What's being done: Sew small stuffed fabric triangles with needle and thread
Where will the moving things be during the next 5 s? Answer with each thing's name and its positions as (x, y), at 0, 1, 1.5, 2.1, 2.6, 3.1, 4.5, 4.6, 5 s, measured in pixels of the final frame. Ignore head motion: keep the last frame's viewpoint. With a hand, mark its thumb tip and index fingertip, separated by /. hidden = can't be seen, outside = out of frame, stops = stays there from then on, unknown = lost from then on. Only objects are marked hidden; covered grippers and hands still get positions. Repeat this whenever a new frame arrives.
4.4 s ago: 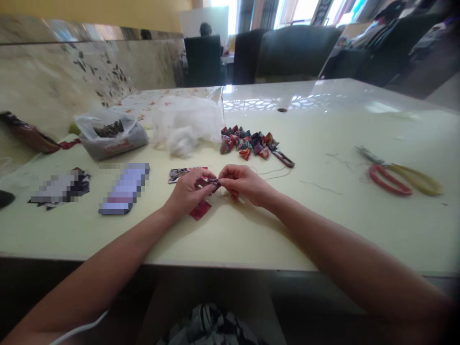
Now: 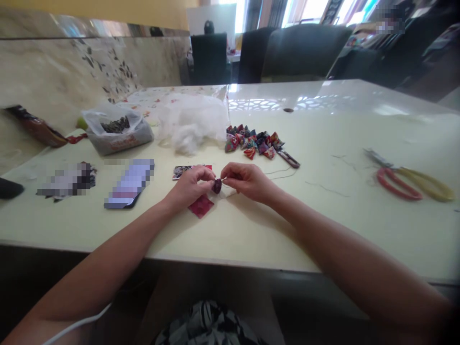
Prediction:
left hand: (215, 183)/(213, 185) (222, 188)/(217, 186) (221, 189)/(218, 186) (220, 190)/(218, 186) (221, 189)/(218, 186) (221, 190)/(218, 186) (218, 192)/(219, 189) (218, 193)/(219, 190) (221, 189)/(218, 190)
right hand: (225, 182)/(223, 183) (230, 185)/(224, 188) (228, 186)/(227, 190) (227, 186)/(223, 190) (227, 187)/(225, 190) (228, 186)/(220, 190) (227, 191)/(225, 195) stops

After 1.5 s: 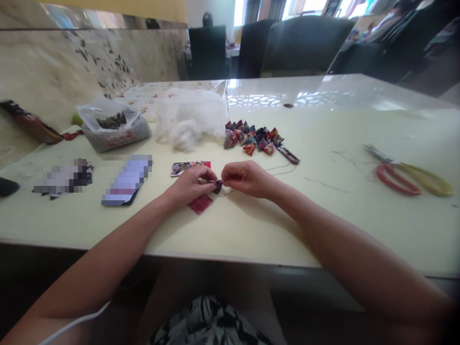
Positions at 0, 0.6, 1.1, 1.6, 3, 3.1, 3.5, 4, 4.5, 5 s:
dark purple stuffed fabric triangle: (218, 186) (217, 187) (218, 186) (218, 187) (217, 187) (218, 188) (218, 188) (216, 178) (216, 175) (219, 181)
left hand: (220, 185)/(216, 183) (219, 186)/(217, 182) (219, 186)/(216, 183) (219, 187)/(216, 182) (216, 189)/(217, 185) (216, 189)/(217, 186) (219, 185)/(217, 187) (216, 175)/(211, 177) (215, 173)/(212, 173) (219, 179)/(217, 175)
right hand: (227, 182)/(225, 186) (226, 182)/(222, 186) (225, 183)/(224, 186) (227, 183)/(219, 186) (226, 188)/(223, 191) (226, 187)/(225, 191) (226, 187)/(226, 191) (223, 176)/(223, 178) (220, 174)/(223, 174) (222, 175)/(226, 179)

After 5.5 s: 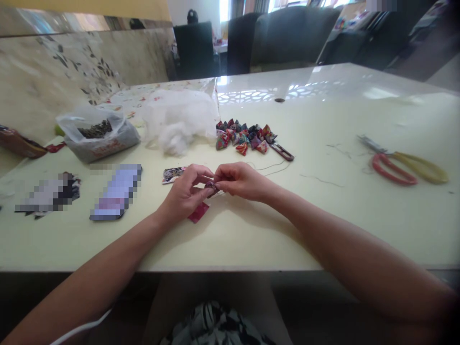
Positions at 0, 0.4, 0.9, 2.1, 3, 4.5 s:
left hand: (214, 190)/(212, 179) (216, 191)/(212, 182) (214, 189)/(217, 190) (211, 189)/(212, 189) (207, 183)/(208, 189) (208, 186)/(209, 189)
right hand: (217, 185)/(218, 187) (219, 185)/(223, 189) (217, 185)/(221, 188) (220, 186)/(223, 192) (221, 176)/(220, 180) (216, 183)/(217, 186)

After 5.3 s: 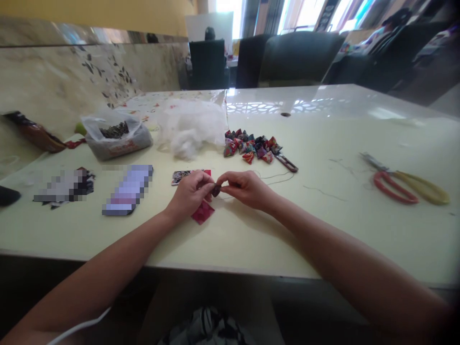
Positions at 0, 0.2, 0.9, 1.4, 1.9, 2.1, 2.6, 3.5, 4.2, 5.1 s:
dark purple stuffed fabric triangle: (216, 190) (218, 196) (219, 200) (217, 193) (221, 194) (218, 190) (210, 182) (203, 176) (204, 179) (207, 183)
needle with dark thread: (276, 177) (275, 178) (276, 179) (278, 177) (276, 178) (275, 179) (239, 189) (256, 178) (290, 181) (290, 181)
small dark thread snips: (287, 164) (287, 164) (287, 164) (287, 164) (287, 164) (287, 164) (287, 164) (287, 164) (285, 157) (293, 124)
left hand: (215, 184)/(212, 187) (218, 189)/(215, 192) (220, 193)/(216, 197) (215, 186)/(212, 191) (221, 189)/(219, 191) (217, 185)/(214, 190) (208, 177)/(207, 183) (206, 172)/(200, 176) (203, 173)/(200, 179) (206, 178)/(204, 183)
right hand: (223, 189)/(218, 189) (223, 192)/(222, 195) (226, 199)/(225, 200) (225, 186)/(226, 188) (222, 187)/(225, 193) (222, 181)/(221, 187) (231, 173)/(248, 180) (315, 141)/(310, 145) (288, 165)/(284, 161) (294, 134)/(291, 130)

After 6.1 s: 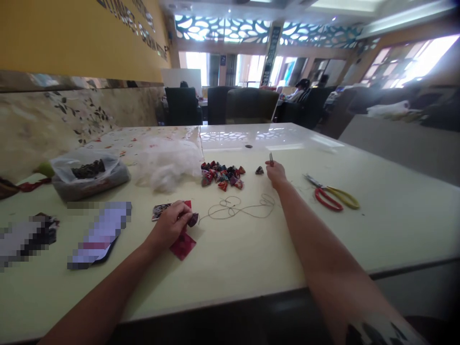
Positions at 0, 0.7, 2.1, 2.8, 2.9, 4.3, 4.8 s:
dark purple stuffed fabric triangle: (193, 219) (190, 214) (197, 223) (199, 226) (199, 226) (203, 226) (205, 221)
small dark thread snips: (272, 160) (211, 195) (204, 216) (204, 219) (204, 219) hidden hidden
left hand: (191, 213)/(189, 220) (188, 208)/(186, 215) (194, 216)/(193, 222) (195, 219)/(196, 223) (195, 219)/(196, 223) (204, 223)/(200, 223) (198, 218)/(201, 216)
right hand: (265, 167)/(263, 164) (217, 195)/(215, 206) (207, 220)/(210, 224) (206, 221)/(211, 225) (206, 219)/(211, 224) (206, 221)/(205, 226) (209, 216)/(209, 221)

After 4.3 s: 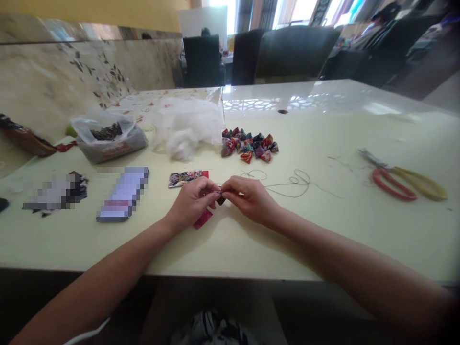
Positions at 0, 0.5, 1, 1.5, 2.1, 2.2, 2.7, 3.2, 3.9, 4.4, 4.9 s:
dark purple stuffed fabric triangle: (220, 198) (223, 193) (226, 198) (225, 208) (223, 205) (223, 200) (223, 195) (221, 193) (225, 198) (223, 207) (221, 206)
left hand: (221, 195)/(217, 194) (215, 189)/(219, 188) (221, 199)/(223, 197) (221, 208)/(215, 207) (220, 203)/(211, 203) (219, 195)/(214, 189) (219, 190)/(217, 192) (224, 193)/(219, 184) (222, 197)/(223, 194) (223, 210)/(219, 208) (221, 208)/(211, 206)
right hand: (224, 193)/(223, 199) (228, 188)/(228, 193) (228, 191)/(225, 198) (224, 199)/(225, 208) (224, 196)/(225, 205) (227, 191)/(226, 201) (229, 188)/(228, 198) (228, 188)/(229, 197) (227, 190)/(227, 200) (224, 199)/(224, 208) (224, 197)/(225, 206)

